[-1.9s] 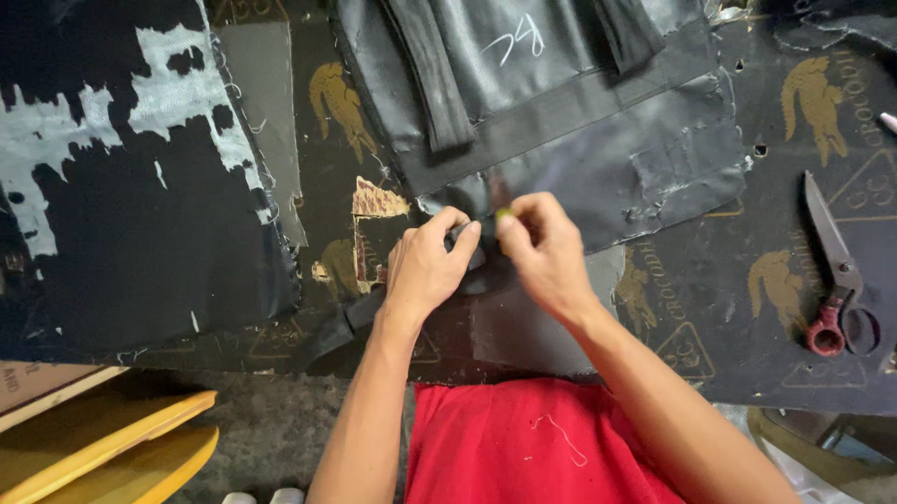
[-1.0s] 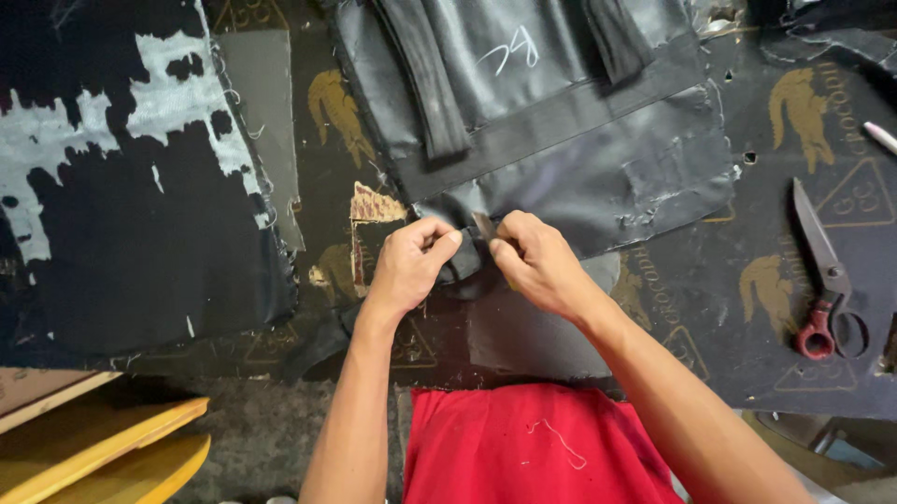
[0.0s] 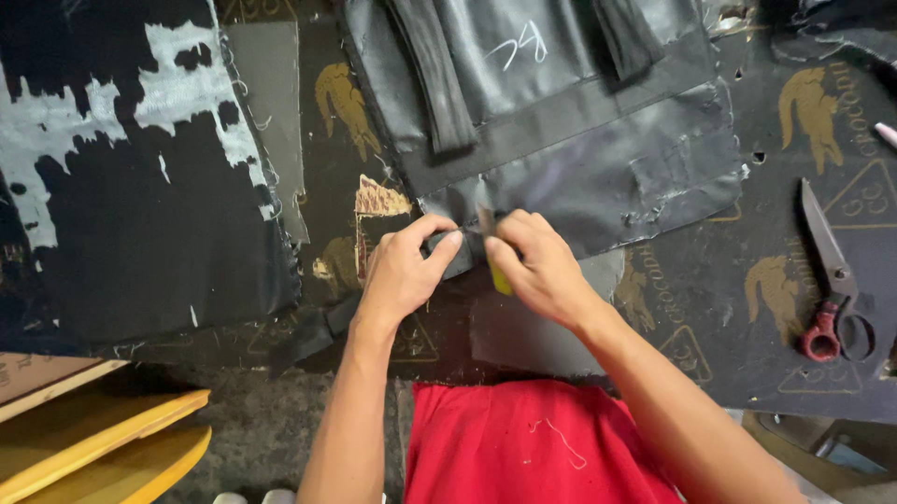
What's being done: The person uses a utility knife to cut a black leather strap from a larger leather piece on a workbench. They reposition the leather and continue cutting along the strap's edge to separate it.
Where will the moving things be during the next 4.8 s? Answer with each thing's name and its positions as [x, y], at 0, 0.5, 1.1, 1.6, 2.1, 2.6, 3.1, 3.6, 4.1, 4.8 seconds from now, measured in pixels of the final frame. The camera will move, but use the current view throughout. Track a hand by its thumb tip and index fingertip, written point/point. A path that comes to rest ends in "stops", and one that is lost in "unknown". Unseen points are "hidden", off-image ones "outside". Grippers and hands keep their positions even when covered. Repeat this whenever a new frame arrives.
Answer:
yellow-green utility knife: [495, 258] [478, 250] [478, 246] [515, 251] [476, 246] [481, 257] [483, 256] [485, 259] hidden hidden
left hand: [456, 237]/[449, 229] [452, 238]/[447, 236] [449, 237]/[445, 239] [453, 234]/[443, 234] [455, 237]/[449, 234] [455, 241]/[451, 238] [457, 241]/[452, 238] [457, 243]/[454, 241] stops
right hand: [491, 246]/[502, 248] [478, 261]/[494, 259] [482, 258]/[494, 259] [513, 235]/[518, 240] [476, 243]/[477, 231] [473, 256]/[492, 262] [479, 255]/[497, 258] [477, 258]/[499, 262] [477, 251]/[495, 257] [481, 260]/[500, 265]

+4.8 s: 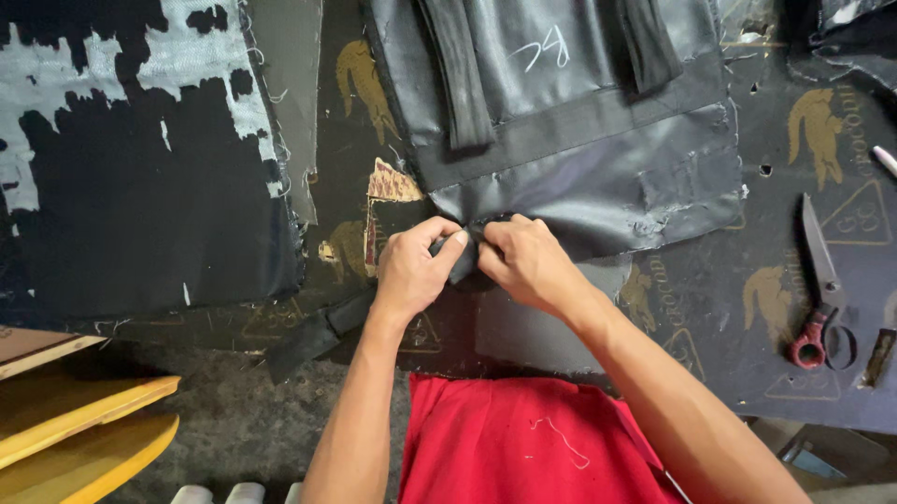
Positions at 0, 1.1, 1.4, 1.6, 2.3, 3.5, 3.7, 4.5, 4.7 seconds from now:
black leather strap: [355, 311] [355, 327] [355, 327] [356, 329] [354, 331] [351, 332] [351, 332] [366, 348] [366, 347]
right hand: [484, 251]/[502, 257] [481, 250]/[500, 257] [480, 247]/[498, 256] [482, 249]/[501, 256] [486, 251]/[504, 257] [486, 255]/[505, 255] [490, 242]/[509, 246] [477, 244]/[491, 245] [475, 245]/[489, 244]

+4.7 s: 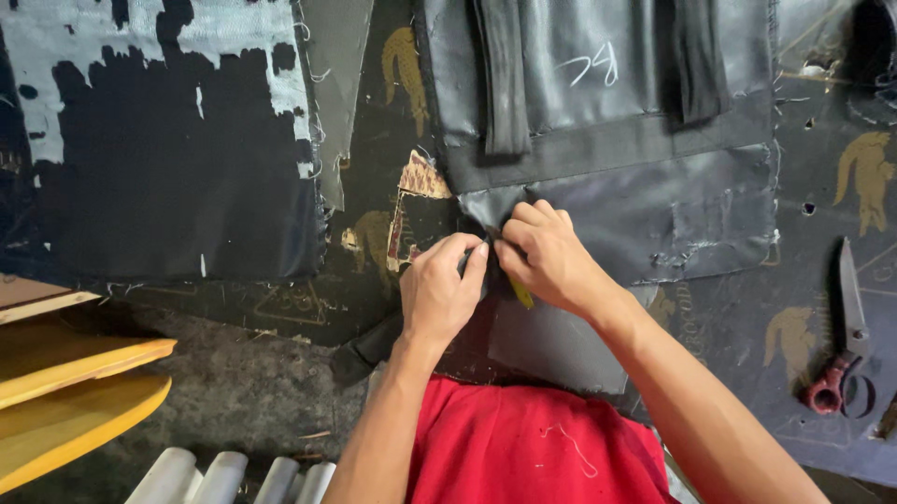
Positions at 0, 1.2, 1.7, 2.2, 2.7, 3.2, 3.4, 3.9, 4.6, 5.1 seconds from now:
yellow-green utility knife: [514, 274] [514, 294] [516, 294] [518, 294] [523, 299] [495, 312] [505, 306] [495, 306] [507, 314] [563, 249]
black leather strap: [378, 339] [385, 352] [380, 348] [377, 356] [369, 357] [350, 350] [352, 348] [352, 351] [355, 354] [356, 322]
left hand: [483, 246]/[478, 244] [484, 253]/[477, 254] [484, 255]/[476, 255] [477, 254]/[472, 256] [472, 256]/[464, 255] [478, 266]/[463, 257] [480, 264]/[464, 264] [478, 269]/[462, 268] [471, 267]/[459, 266] [489, 274]/[468, 263]
right hand: [499, 248]/[512, 249] [503, 261]/[513, 261] [498, 264]/[515, 268] [497, 266]/[514, 267] [509, 261]/[522, 264] [490, 277]/[504, 280] [498, 277]/[512, 279] [490, 274]/[506, 275] [492, 284]/[507, 283] [566, 221]/[559, 222]

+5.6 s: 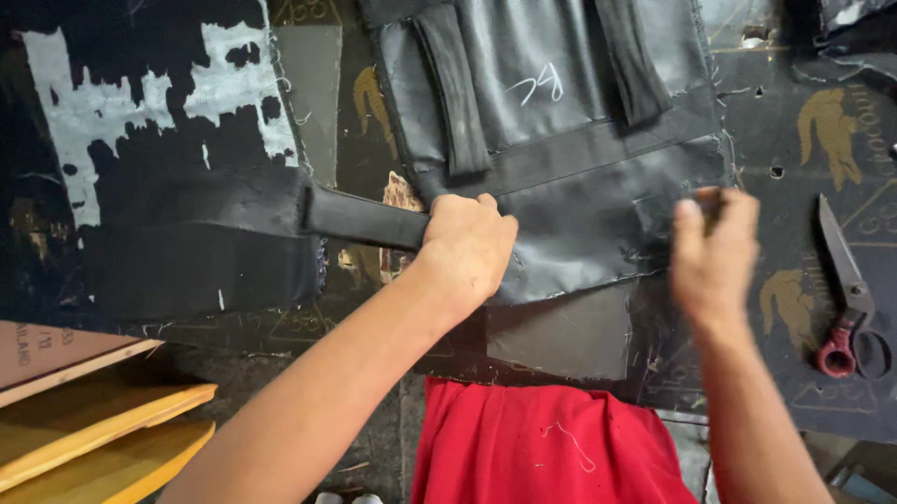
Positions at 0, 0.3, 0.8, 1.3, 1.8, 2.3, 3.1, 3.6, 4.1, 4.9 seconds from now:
yellow-green utility knife: [705, 207] [758, 219] [886, 179] [583, 260] [564, 283] [546, 305] [547, 313] [547, 311] [547, 311] [541, 303]
black leather panel with handles marked BC: [552, 123] [552, 121] [602, 104] [607, 101] [603, 105] [604, 105] [606, 106] [604, 103] stops
black leather strap: [350, 217] [360, 196] [425, 217] [431, 220] [440, 220] [437, 208] [437, 210] [433, 210] [432, 208] [426, 205]
left hand: [486, 263]/[492, 242] [481, 266]/[486, 257] [541, 280]/[550, 228] [547, 268]/[531, 243] [547, 264]/[520, 269] [533, 256]/[519, 270] [534, 262]/[520, 277] [533, 260]/[514, 279] [528, 260]/[518, 273] [523, 259]/[513, 272]
right hand: [687, 202]/[710, 194] [712, 210]/[755, 216] [840, 171]/[873, 147] [590, 246]/[576, 246] [568, 270]/[562, 267] [551, 284]/[562, 299] [543, 291]/[558, 303] [543, 289]/[557, 302] [540, 292]/[556, 302] [536, 287]/[551, 298]

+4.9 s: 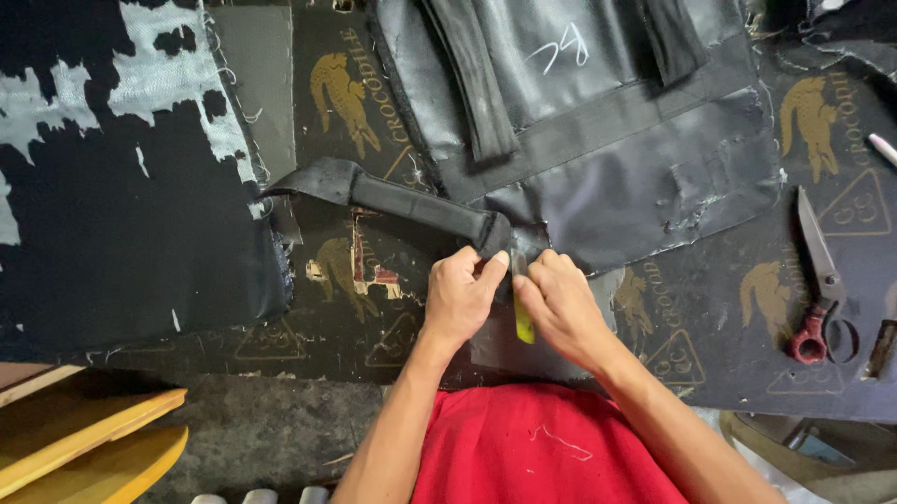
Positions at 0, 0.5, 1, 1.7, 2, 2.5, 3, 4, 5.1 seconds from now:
yellow-green utility knife: [521, 300] [564, 265] [722, 195] [528, 271] [524, 275] [523, 305] [516, 301] stops
right hand: [517, 284]/[532, 294] [571, 246]/[559, 249] [742, 169]/[718, 175] [529, 243]/[535, 266] [524, 250]/[534, 275] [522, 285]/[536, 293] [516, 281]/[532, 286] [515, 287]/[532, 288] [509, 287]/[523, 288]

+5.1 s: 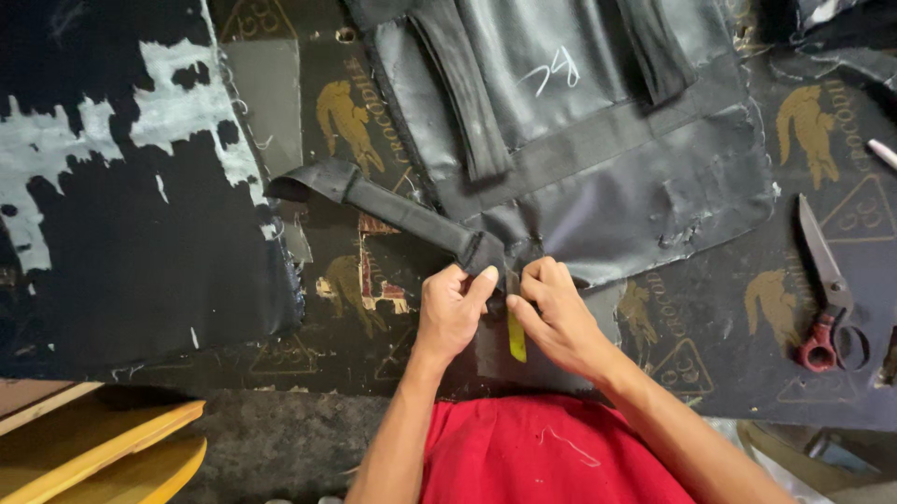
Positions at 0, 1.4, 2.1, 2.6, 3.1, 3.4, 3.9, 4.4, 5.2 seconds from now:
yellow-green utility knife: [514, 319] [517, 319] [512, 317] [505, 319] [534, 283] [511, 271] [501, 289] [498, 296] [506, 270]
black leather strap: [388, 207] [373, 213] [353, 217] [345, 218] [350, 221] [356, 215] [349, 245] [343, 257] [321, 258]
left hand: [492, 270]/[493, 279] [473, 272]/[477, 279] [454, 268]/[462, 279] [446, 267]/[455, 277] [469, 277]/[461, 278] [484, 252]/[463, 258] [467, 271]/[470, 276] [449, 273]/[448, 270] [461, 268]/[444, 264]
right hand: [510, 302]/[525, 302] [511, 305]/[526, 299] [509, 304]/[523, 297] [501, 313]/[518, 308] [540, 269]/[536, 272] [515, 252]/[518, 266] [492, 273]/[513, 276] [491, 281]/[515, 283] [504, 250]/[519, 262]

